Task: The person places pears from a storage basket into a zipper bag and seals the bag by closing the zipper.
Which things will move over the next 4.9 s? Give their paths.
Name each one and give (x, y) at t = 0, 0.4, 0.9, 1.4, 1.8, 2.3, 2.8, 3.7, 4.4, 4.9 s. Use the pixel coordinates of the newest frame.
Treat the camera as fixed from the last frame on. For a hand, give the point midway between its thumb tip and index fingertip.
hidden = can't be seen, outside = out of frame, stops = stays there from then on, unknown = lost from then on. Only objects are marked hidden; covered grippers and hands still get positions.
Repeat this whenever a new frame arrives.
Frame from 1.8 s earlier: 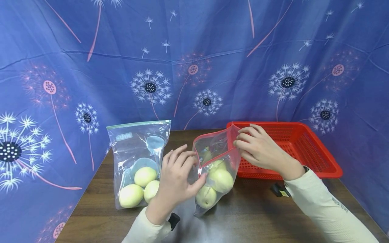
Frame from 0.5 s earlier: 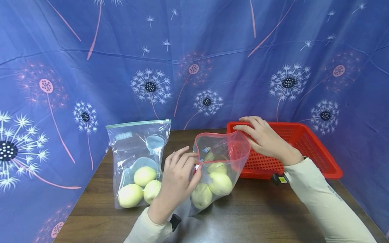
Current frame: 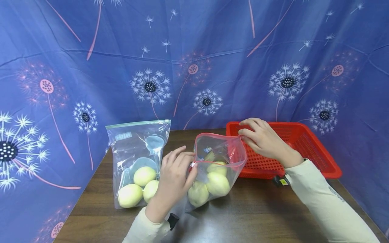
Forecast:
clear red-zipper bag of pears: (215, 170) (211, 166) (207, 165) (206, 168) (207, 168) (208, 168) (209, 168) (209, 170) (210, 175) (210, 175)
left hand: (198, 165) (188, 157) (176, 150) (173, 152) (173, 152) (171, 156) (174, 155) (178, 155) (183, 158) (185, 158)
right hand: (246, 138) (249, 143) (253, 148) (256, 149) (256, 149) (257, 148) (258, 147) (218, 154) (191, 154) (189, 155)

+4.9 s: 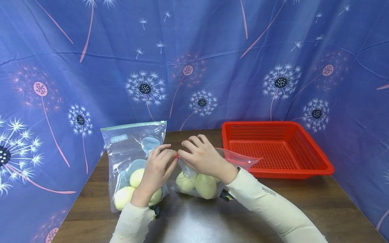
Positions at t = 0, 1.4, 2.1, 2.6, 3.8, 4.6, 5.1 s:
clear red-zipper bag of pears: (206, 175) (205, 173) (203, 171) (203, 169) (201, 169) stops
left hand: (180, 159) (177, 158) (173, 156) (171, 156) (166, 156) stops
right hand: (184, 156) (198, 152) (212, 149) (224, 148) (246, 147) (248, 148) (243, 150)

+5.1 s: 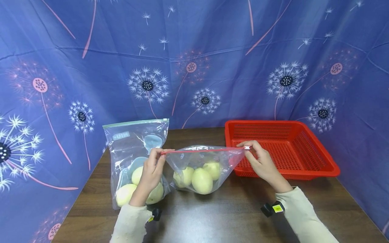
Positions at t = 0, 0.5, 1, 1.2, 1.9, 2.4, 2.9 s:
left hand: (167, 156) (166, 152) (162, 147) (164, 147) (168, 136) (172, 131) (172, 132)
right hand: (248, 150) (247, 147) (247, 145) (244, 146) (236, 135) (236, 131) (236, 131)

